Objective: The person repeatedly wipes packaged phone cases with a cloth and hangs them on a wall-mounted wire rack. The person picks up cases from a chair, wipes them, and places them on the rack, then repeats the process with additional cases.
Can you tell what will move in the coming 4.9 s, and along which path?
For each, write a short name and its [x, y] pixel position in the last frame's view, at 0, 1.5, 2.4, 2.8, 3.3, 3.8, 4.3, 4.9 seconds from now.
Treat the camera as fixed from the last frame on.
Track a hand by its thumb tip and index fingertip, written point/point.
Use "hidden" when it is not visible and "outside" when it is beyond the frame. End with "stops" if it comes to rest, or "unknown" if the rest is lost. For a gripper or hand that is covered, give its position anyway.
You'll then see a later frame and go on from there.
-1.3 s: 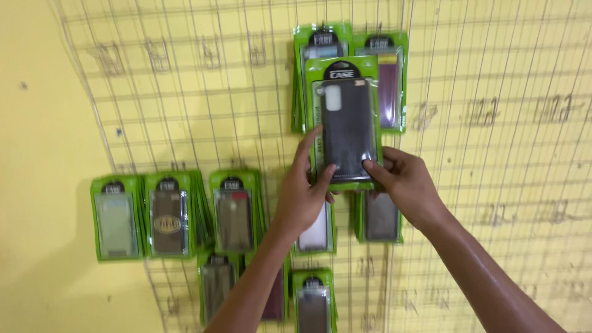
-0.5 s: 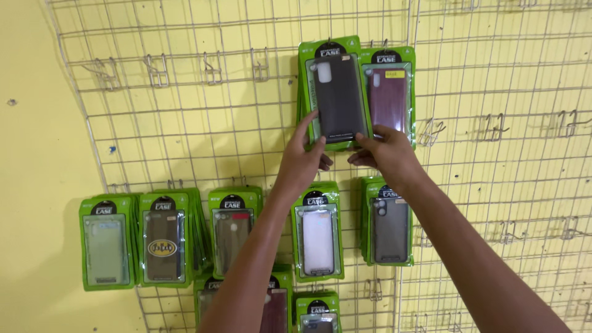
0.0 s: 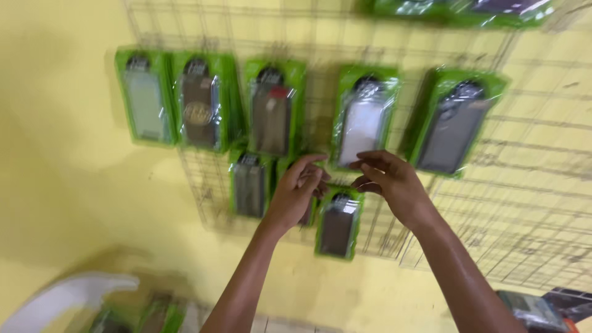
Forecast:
clear whitish phone case in green package: hidden outside [114, 319] [111, 331] [70, 331] outside [87, 316] outside
dark brown cloth: hidden [103, 314] [53, 310] [19, 291] outside [31, 306] outside outside
left hand: [320, 173]/[326, 159] outside [101, 329]/[123, 311] [93, 326]/[122, 308] outside/[86, 319] outside/[92, 326] outside/[96, 313] outside
right hand: [365, 166]/[359, 157] [137, 328]/[121, 307] outside/[94, 313] [72, 291]/[62, 271] outside [87, 314]/[81, 304] outside/[27, 328] outside

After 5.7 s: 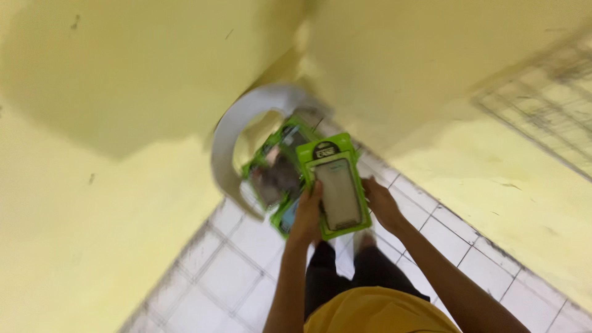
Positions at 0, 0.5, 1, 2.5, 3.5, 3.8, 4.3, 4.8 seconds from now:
clear whitish phone case in green package: [336, 188] outside outside hidden hidden hidden hidden hidden
blue cartoon phone case in green package: [289, 216] [289, 216] [289, 216] [289, 216] [289, 216] [289, 216] [285, 172] [297, 176]
dark brown cloth: [280, 174] [280, 174] [280, 174] [280, 174] [280, 174] [280, 174] [264, 136] [326, 138]
left hand: [317, 185]/[322, 181] outside outside unknown
right hand: [372, 180]/[352, 184] outside/[578, 294] outside unknown

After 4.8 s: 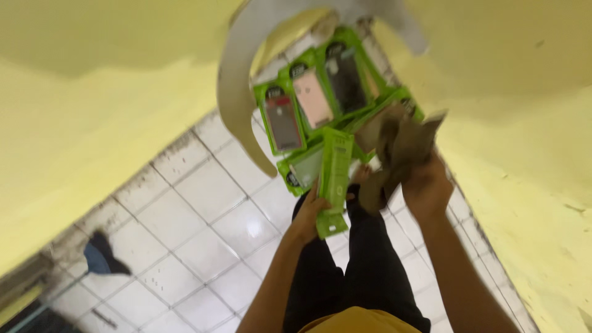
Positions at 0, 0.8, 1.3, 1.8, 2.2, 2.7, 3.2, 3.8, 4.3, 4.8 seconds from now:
blue cartoon phone case in green package: [335, 180] [353, 210] [354, 194] [323, 197] [335, 212] [305, 173] [271, 194] [325, 220] [442, 280] outside
dark brown cloth: [400, 155] [374, 162] [439, 287] outside [338, 222] [296, 298] [346, 220] [361, 245] [381, 278] [381, 278]
left hand: [330, 197]/[328, 170] [329, 265]/[364, 256] [265, 225]/[314, 207] [302, 259]/[333, 238] [313, 235]/[346, 220] [297, 198]/[319, 181] [256, 206]/[250, 182] [316, 229]/[314, 210] [456, 303]/[459, 293] outside
right hand: [416, 166]/[410, 131] [393, 194]/[398, 160] [424, 259]/[433, 229] [397, 307]/[395, 286] [327, 235]/[322, 201] [300, 295]/[282, 268] [341, 181]/[349, 180] [376, 206]/[358, 209] [453, 330]/[433, 324] outside

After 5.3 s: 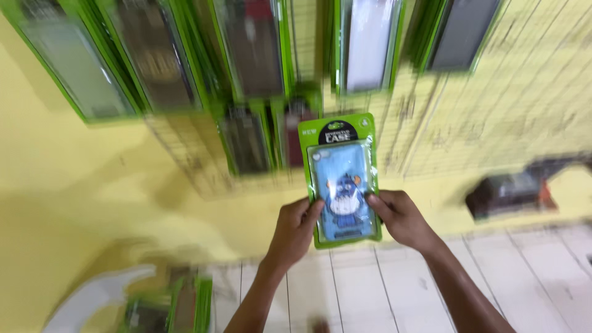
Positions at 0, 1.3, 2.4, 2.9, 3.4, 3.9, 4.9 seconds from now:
blue cartoon phone case in green package: [340, 182] outside outside hidden hidden hidden hidden
orange-edged translucent phone case in green package: [185, 308] [185, 308] [185, 308] [185, 308] [185, 308] [185, 308] [193, 275]
dark brown cloth: [148, 324] [148, 324] [148, 324] [148, 324] [148, 324] [125, 298] [174, 264]
left hand: [322, 203]/[319, 219] outside outside [218, 148]/[219, 144] [198, 327]/[195, 329] [179, 307]/[151, 312] [223, 279]/[188, 275]
right hand: [370, 199]/[370, 211] outside outside [261, 132]/[260, 119] [224, 289]/[224, 284] [177, 304]/[177, 291] [245, 234]/[238, 240]

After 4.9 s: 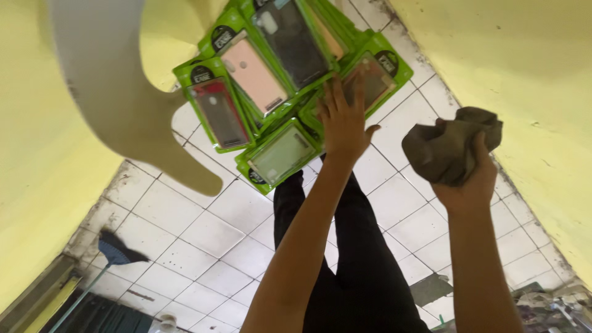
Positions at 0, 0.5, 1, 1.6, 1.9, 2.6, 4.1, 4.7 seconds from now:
orange-edged translucent phone case in green package: [364, 87] [360, 93] [346, 144] [348, 171] [314, 176] [299, 141] [428, 209] outside
dark brown cloth: [450, 146] [439, 153] [412, 195] outside outside [351, 315] [346, 138] [346, 138]
left hand: [376, 126]/[357, 77] [363, 124]/[354, 76] [327, 161]/[355, 140] [265, 169]/[297, 123] [279, 166]/[296, 122] [240, 115]/[285, 95] [431, 196]/[426, 183] outside
right hand: [485, 134]/[457, 120] [454, 144]/[432, 133] [364, 160]/[373, 108] [405, 222]/[412, 191] [520, 240]/[500, 195] [321, 266]/[304, 231] [453, 216]/[429, 202] outside

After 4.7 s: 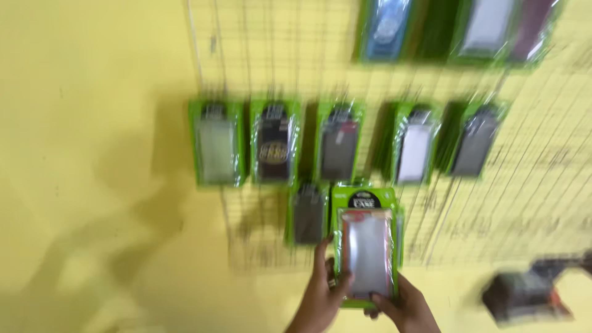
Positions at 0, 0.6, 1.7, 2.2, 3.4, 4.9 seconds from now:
orange-edged translucent phone case in green package: [365, 248] [386, 31] outside outside hidden hidden
left hand: [348, 278]/[330, 244] [375, 81]/[379, 33] [385, 33]/outside [323, 162]/[326, 155] outside outside
right hand: [374, 298]/[375, 275] [393, 90]/[421, 45] [391, 51]/[421, 4] [358, 153]/[356, 137] outside outside

